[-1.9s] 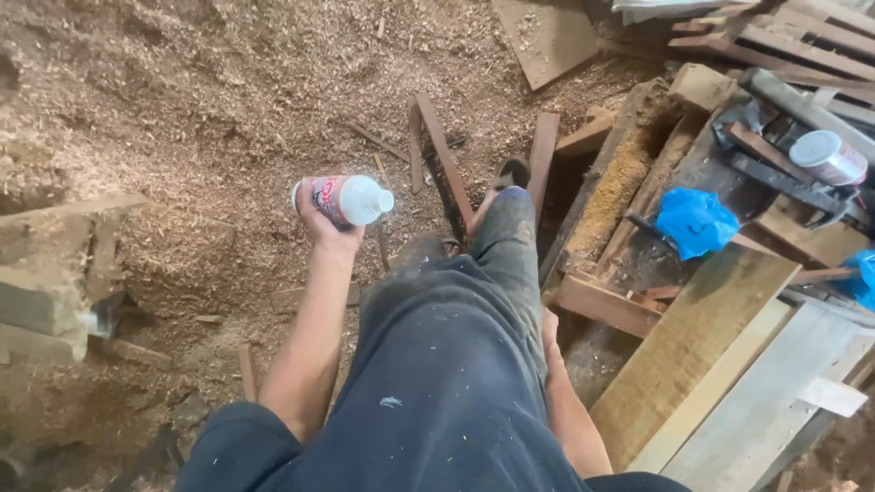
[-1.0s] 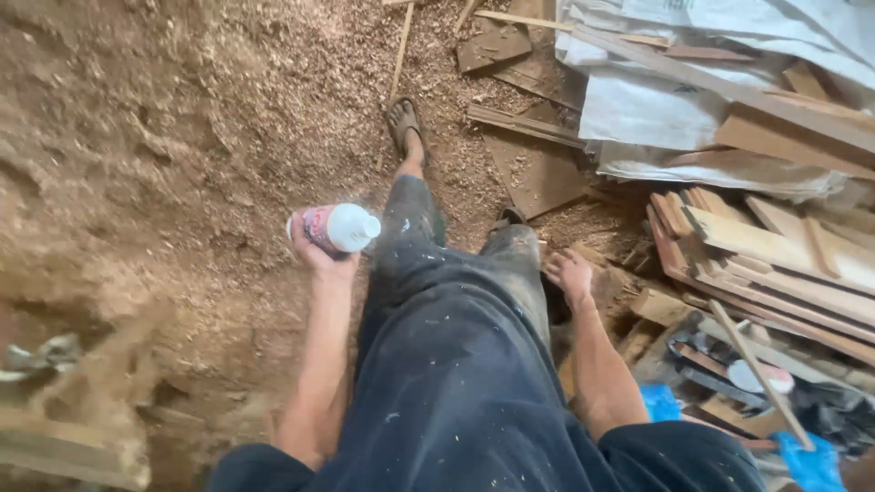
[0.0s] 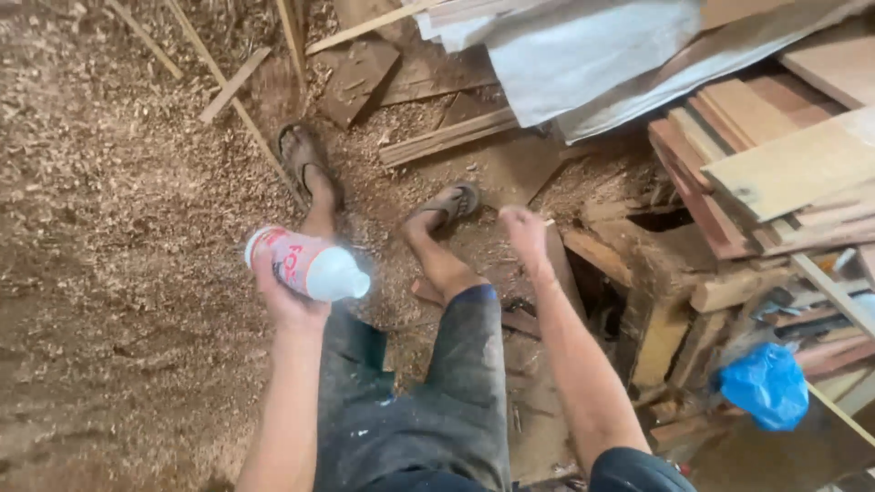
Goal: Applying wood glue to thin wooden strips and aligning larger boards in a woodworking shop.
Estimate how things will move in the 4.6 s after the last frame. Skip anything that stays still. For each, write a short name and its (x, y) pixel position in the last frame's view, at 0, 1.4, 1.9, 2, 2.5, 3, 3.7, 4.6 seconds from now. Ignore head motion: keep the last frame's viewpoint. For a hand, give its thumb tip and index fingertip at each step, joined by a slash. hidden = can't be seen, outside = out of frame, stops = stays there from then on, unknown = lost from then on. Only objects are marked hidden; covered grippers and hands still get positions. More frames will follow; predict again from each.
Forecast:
white glue bottle with red label: (306, 265) (248, 193) (328, 220) (351, 218) (391, 233) (416, 238) (404, 236) (578, 432)
thin flat wooden applicator stick: hidden (467, 79) hidden hidden hidden (613, 171) (550, 221) (606, 390)
left hand: (265, 244)/(290, 243) (219, 146)/(257, 159) (301, 184)/(320, 196) (325, 189)/(341, 199) (369, 211)/(382, 215) (393, 211)/(402, 214) (385, 208)/(389, 213) (599, 381)/(579, 374)
right hand: (501, 215)/(499, 213) (469, 20)/(465, 35) (493, 229)/(493, 226) (482, 243)/(481, 241) (577, 176)/(598, 173) (587, 174)/(584, 177) (487, 257)/(487, 264) (521, 458)/(545, 457)

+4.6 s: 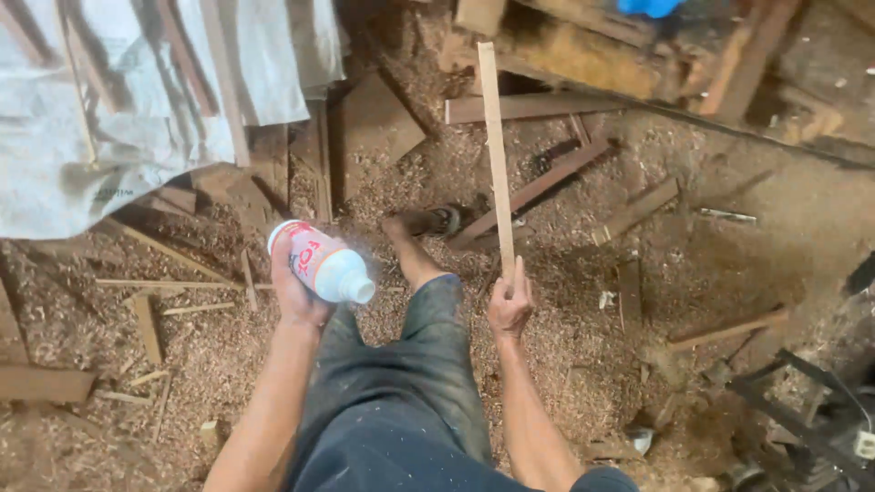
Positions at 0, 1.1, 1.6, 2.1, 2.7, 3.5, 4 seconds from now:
white glue bottle with red label: (320, 262) (655, 138) outside outside stops
thin flat wooden applicator stick: (498, 167) (689, 302) (698, 172) (728, 149) (749, 221) (816, 126) (816, 174)
left hand: (288, 230)/(312, 230) (664, 80)/(661, 111) outside outside (766, 231)/(731, 212) outside/(854, 135) (844, 219)/(803, 202)
right hand: (502, 278)/(518, 258) (648, 395)/(639, 387) (692, 283)/(678, 277) (788, 268)/(766, 277) (765, 255)/(754, 280) (848, 287)/(812, 301) outside

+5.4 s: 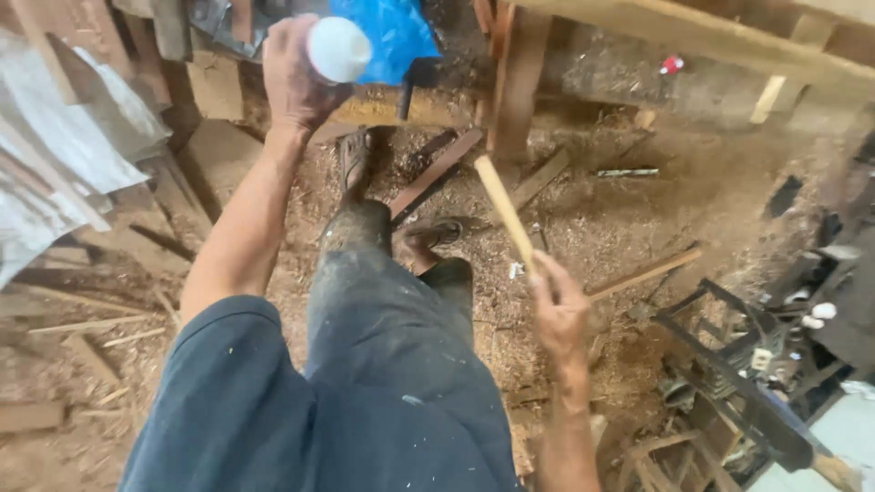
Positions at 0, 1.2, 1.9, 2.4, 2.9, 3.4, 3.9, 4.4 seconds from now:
white glue bottle with red label: (328, 52) (682, 219) (727, 189) (747, 149) (758, 116) (758, 92) stops
thin flat wooden applicator stick: (509, 219) (711, 285) (808, 241) outside (862, 165) outside stops
left hand: (347, 71)/(315, 26) (675, 236)/(711, 217) (707, 201)/(753, 167) (742, 178)/(780, 140) (758, 140)/(774, 96) (753, 111)/(769, 71) (797, 83)/(834, 45) (780, 64)/(806, 12)
right hand: (532, 281)/(534, 257) (726, 290)/(703, 293) (838, 252)/(810, 254) outside outside (857, 176)/(872, 164) (845, 166)/(874, 157) (843, 164)/(871, 158)

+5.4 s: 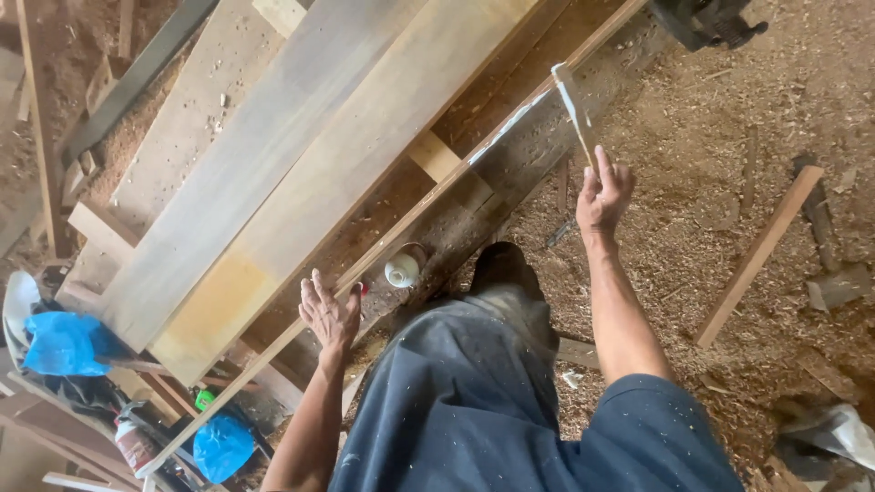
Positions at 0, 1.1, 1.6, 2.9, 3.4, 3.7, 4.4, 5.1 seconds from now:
thin flat wooden applicator stick: (576, 120) (607, 99) (598, 116) outside (709, 12) outside (678, 27) (429, 254)
right hand: (589, 165)/(596, 147) (637, 135)/(635, 118) (629, 148)/(632, 132) (722, 15)/outside (703, 68)/(717, 48) (767, 26)/(766, 12) (697, 77)/(697, 63) (471, 281)/(466, 264)

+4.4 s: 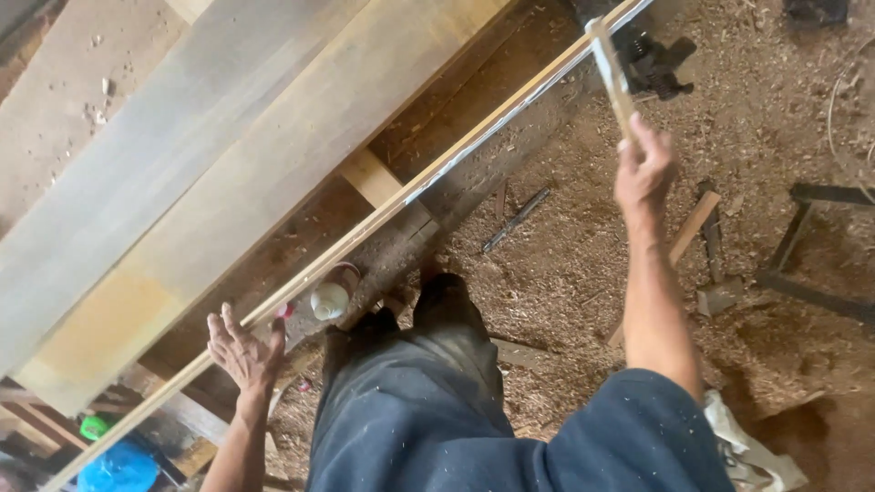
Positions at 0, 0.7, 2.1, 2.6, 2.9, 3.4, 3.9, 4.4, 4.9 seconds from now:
white glue bottle with red label: (332, 294) (332, 294) (331, 323) (293, 353) (293, 355) (304, 353) (290, 386) (234, 411) (215, 393)
thin flat wooden applicator stick: (614, 82) (354, 287) (370, 327) (300, 378) (290, 385) (341, 364) (325, 421) (303, 408) (316, 332)
left hand: (280, 320)/(224, 302) (279, 327)/(221, 307) (342, 331)/(314, 305) (312, 359)/(271, 338) (319, 358)/(275, 340) (329, 342)/(297, 333) (316, 380)/(271, 370) (256, 410)/(220, 399) (236, 377)/(192, 389)
right hand: (627, 135)/(629, 121) (398, 316)/(393, 301) (399, 342)/(400, 332) (342, 371)/(328, 370) (319, 385)/(321, 379) (332, 365)/(350, 357) (338, 423)/(346, 433) (338, 443)/(332, 431) (343, 373)/(336, 360)

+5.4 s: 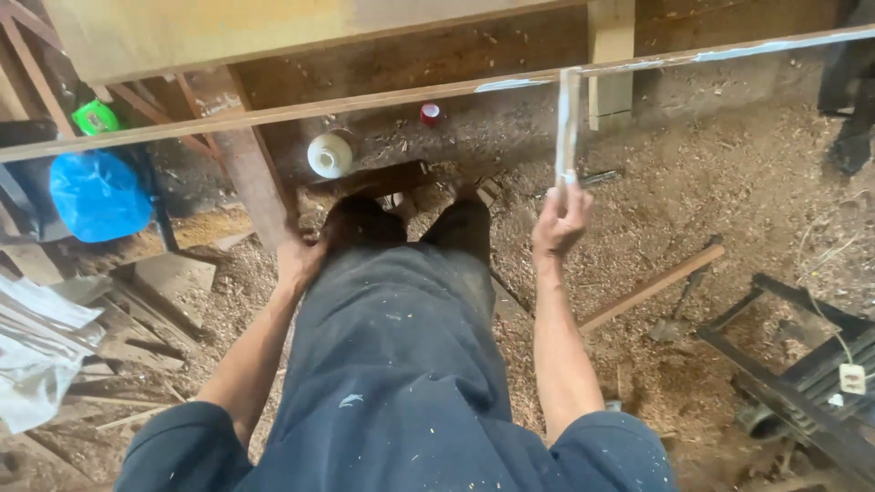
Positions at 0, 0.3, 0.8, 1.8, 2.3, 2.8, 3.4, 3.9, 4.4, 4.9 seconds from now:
white glue bottle with red label: (331, 153) (331, 153) (331, 153) (331, 153) (331, 153) (331, 153) (331, 153) (351, 163) (349, 245) (276, 316)
thin flat wooden applicator stick: (566, 134) (587, 130) (535, 126) (598, 164) (580, 151) (454, 153) (420, 189) (365, 174) (403, 250) (338, 344)
left hand: (334, 236)/(312, 230) (309, 254)/(278, 235) (311, 256)/(286, 231) (299, 241)/(289, 213) (304, 116)/(311, 108) (312, 119)/(311, 107) (328, 206)/(281, 179) (370, 166)/(323, 150) (356, 264)/(333, 228) (314, 322)/(244, 307)
right hand: (556, 190)/(567, 176) (577, 182)/(586, 168) (532, 182)/(542, 167) (575, 203)/(569, 194) (567, 193)/(564, 178) (471, 207)/(474, 188) (466, 234)/(459, 217) (415, 171)/(409, 168) (433, 234)/(452, 222) (402, 351)/(402, 331)

